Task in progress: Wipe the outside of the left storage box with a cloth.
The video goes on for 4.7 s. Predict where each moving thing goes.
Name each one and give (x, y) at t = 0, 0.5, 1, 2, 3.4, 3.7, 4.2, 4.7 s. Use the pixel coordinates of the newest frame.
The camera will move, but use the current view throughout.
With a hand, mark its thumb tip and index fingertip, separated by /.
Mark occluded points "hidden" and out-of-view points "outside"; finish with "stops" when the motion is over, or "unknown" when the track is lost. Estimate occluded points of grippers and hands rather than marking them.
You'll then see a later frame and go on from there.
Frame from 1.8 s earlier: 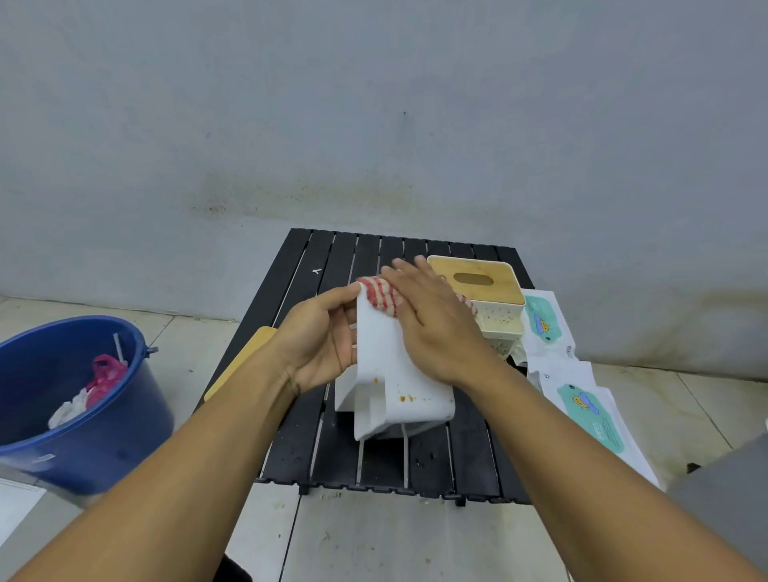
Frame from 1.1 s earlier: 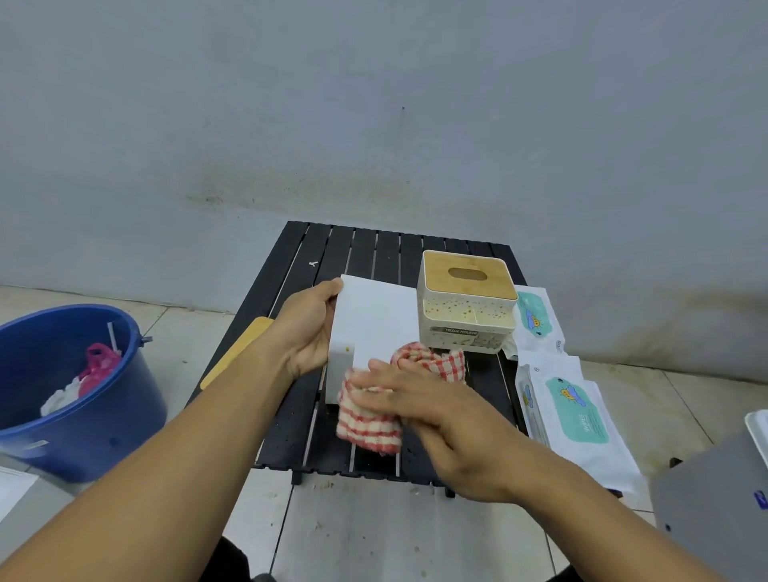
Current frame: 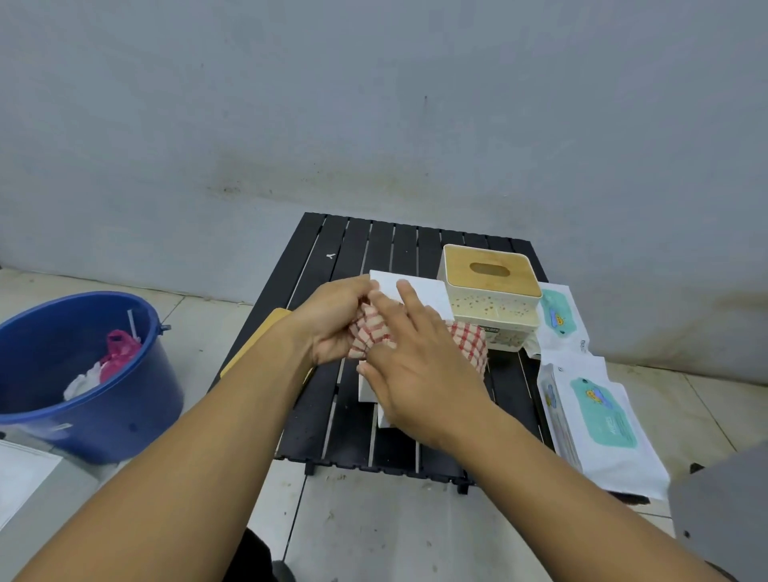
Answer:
white plastic storage box: (406, 330) (415, 349) (418, 353) (402, 333) (402, 363) (397, 364) (410, 363) (385, 323)
red and white checkered cloth: (414, 336) (461, 376) (446, 294) (502, 347) (443, 308) (426, 293) (477, 370) (460, 316)
left hand: (380, 293)/(389, 294) (404, 357)/(410, 354) (397, 297)/(414, 300) (357, 299)/(373, 293) (375, 292)/(383, 302) (373, 289)/(383, 296) (372, 290)/(382, 289) (338, 299)/(358, 307)
right hand: (360, 360)/(370, 367) (473, 319)/(461, 302) (461, 306)/(455, 278) (513, 320)/(523, 301) (448, 310)/(441, 285) (432, 302)/(423, 269) (486, 373)/(465, 355) (420, 342)/(446, 285)

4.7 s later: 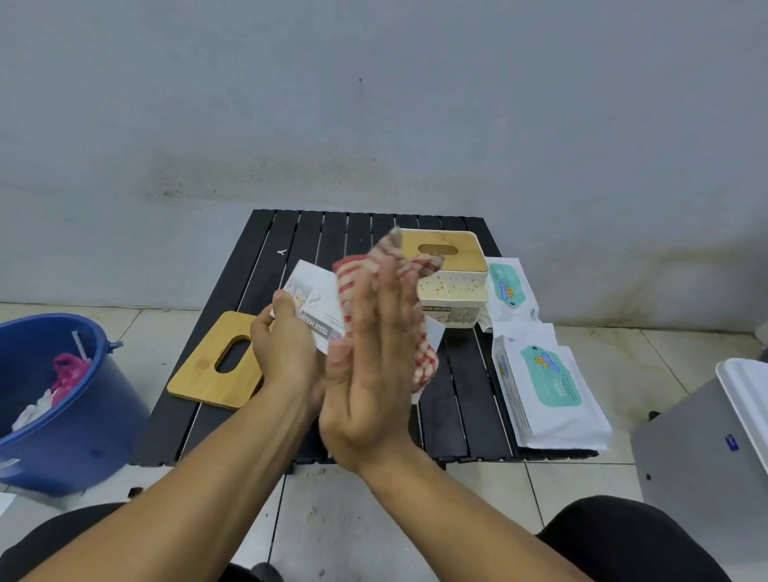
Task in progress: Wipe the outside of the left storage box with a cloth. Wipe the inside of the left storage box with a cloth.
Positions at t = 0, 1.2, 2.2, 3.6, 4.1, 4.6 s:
white plastic storage box: (330, 314) (302, 261) (361, 352) (364, 377) stops
red and white checkered cloth: (386, 300) (338, 301) (424, 356) (365, 341) (339, 363) (330, 353)
left hand: (277, 295)/(302, 302) (276, 285)/(302, 286) (412, 331)/(406, 291) (307, 316)/(308, 302) (308, 314)/(315, 300) (312, 311)/(319, 300)
right hand: (347, 330)/(371, 270) (307, 383)/(295, 320) (471, 268)/(410, 279) (357, 312)/(351, 304) (341, 376)/(335, 359) (328, 358)/(313, 340)

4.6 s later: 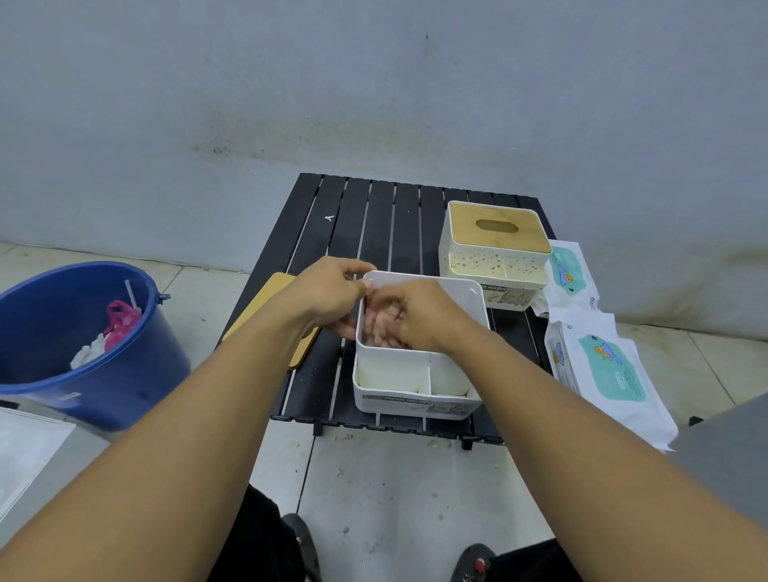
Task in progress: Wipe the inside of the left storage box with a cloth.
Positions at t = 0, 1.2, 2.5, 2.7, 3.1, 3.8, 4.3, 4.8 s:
white plastic storage box: (419, 348) (417, 351) (430, 362) (434, 360) (439, 361) (433, 348) stops
red and white checkered cloth: (383, 322) (420, 339) (401, 350) (398, 366) (409, 333) (393, 332) (406, 327) (400, 348)
left hand: (369, 277)/(375, 268) (366, 287)/(375, 278) (387, 318)/(407, 274) (386, 316)/(414, 278) (399, 309)/(415, 277) (384, 302)/(395, 261) (377, 304)/(389, 259) (379, 302)/(386, 280)
right hand: (380, 326)/(366, 307) (436, 310)/(435, 298) (402, 334)/(400, 309) (400, 375)/(381, 374) (411, 298)/(406, 290) (400, 331)/(391, 314) (414, 324)/(413, 313) (400, 352)/(396, 328)

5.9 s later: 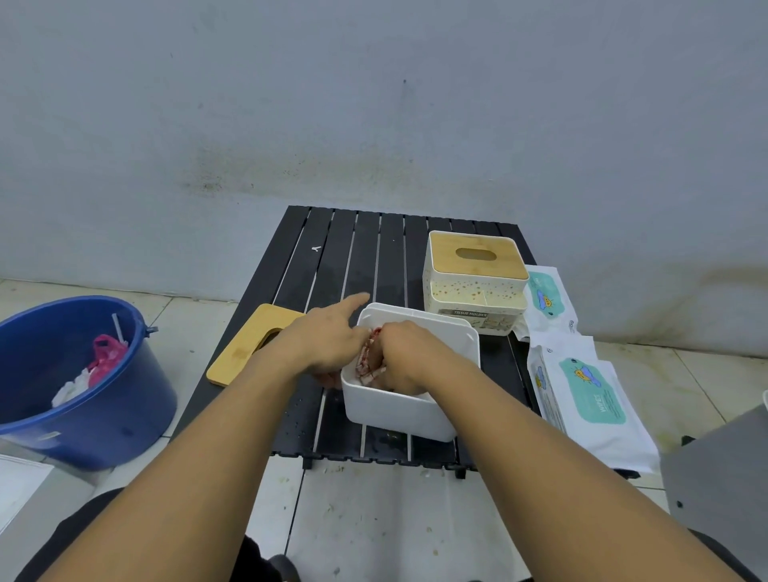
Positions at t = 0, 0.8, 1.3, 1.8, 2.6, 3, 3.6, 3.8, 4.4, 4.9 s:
white plastic storage box: (410, 374) (410, 363) (412, 364) (399, 388) (407, 390) (407, 390) (398, 383) (400, 375) (408, 366) (404, 378)
red and white checkered cloth: (371, 358) (389, 343) (387, 352) (391, 388) (413, 402) (395, 346) (404, 312) (414, 303) (458, 323) (487, 287)
left hand: (364, 324)/(372, 291) (354, 328)/(362, 324) (357, 330)/(361, 317) (384, 340)/(385, 326) (383, 348)/(394, 300) (381, 348)/(389, 299) (369, 343)/(375, 299) (368, 336)/(370, 294) (368, 336)/(366, 295) (364, 314)/(354, 324)
right hand: (376, 383)/(373, 363) (400, 333)/(406, 329) (405, 333)/(405, 335) (401, 372)/(398, 359) (413, 385)/(410, 361) (410, 354)/(407, 335) (419, 324)/(418, 303) (425, 322)/(425, 294) (459, 303)/(467, 304) (512, 269)/(503, 262)

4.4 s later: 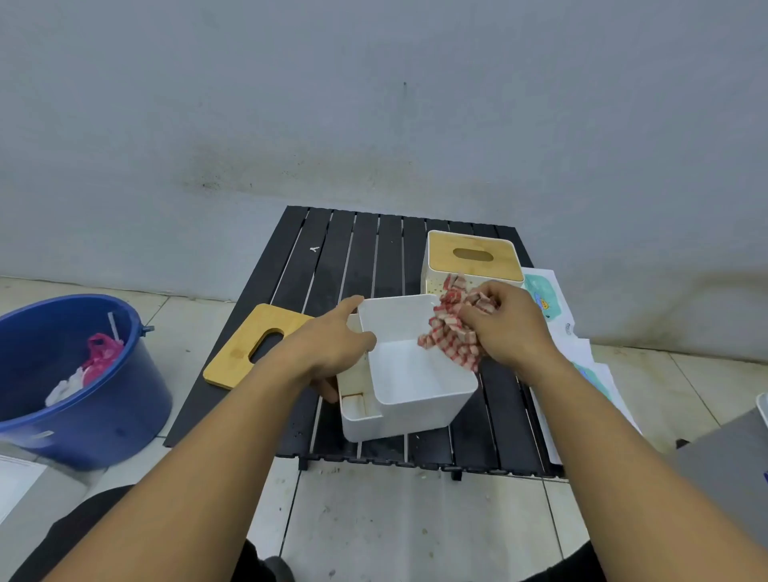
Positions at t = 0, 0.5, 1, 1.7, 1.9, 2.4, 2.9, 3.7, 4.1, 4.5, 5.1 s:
white plastic storage box: (406, 367) (402, 379) (384, 359) (390, 351) stops
red and white checkered cloth: (456, 324) (485, 289) (476, 314) (418, 365) (417, 363) (413, 360) (458, 328) (428, 355) (419, 360) (423, 364) (424, 366)
left hand: (366, 337)/(364, 296) (362, 314)/(352, 324) (324, 337)/(333, 311) (335, 336)/(348, 309) (335, 337)/(347, 318) (338, 333)/(347, 306) (335, 331)/(351, 307) (337, 333)/(353, 312) (337, 332)/(353, 312) (339, 332)/(352, 309) (337, 336)/(337, 311)
right hand: (456, 305)/(465, 306) (510, 272)/(501, 264) (478, 293)/(469, 285) (408, 415)/(419, 390) (415, 429)/(421, 398) (417, 391)/(410, 372) (477, 330)/(481, 305) (429, 417)/(415, 395) (431, 409)/(423, 407) (435, 398)/(406, 389) (411, 400)/(401, 395)

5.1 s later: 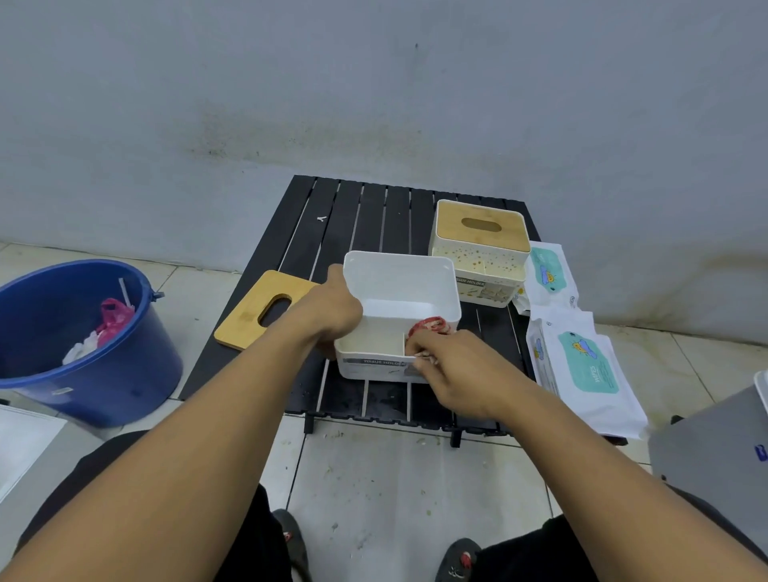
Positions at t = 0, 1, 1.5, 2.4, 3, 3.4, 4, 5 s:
white plastic storage box: (397, 317) (402, 312) (403, 312) (405, 311) (401, 309) (406, 305) (408, 306) (406, 298)
red and white checkered cloth: (428, 330) (424, 332) (458, 300) (429, 422) (411, 315) (346, 337) hidden (373, 335)
left hand: (344, 301)/(344, 278) (350, 300)/(357, 263) (348, 299)/(350, 258) (350, 299)/(353, 260) (350, 285)/(372, 281) (346, 287)/(357, 295) (345, 291)/(368, 294) (354, 291)/(371, 278)
right hand: (415, 362)/(405, 357) (438, 337)/(439, 326) (471, 287)/(483, 273) (445, 392)/(431, 389) (426, 325)/(423, 297) (368, 343)/(365, 337) (352, 368)/(354, 355) (380, 355)/(376, 320)

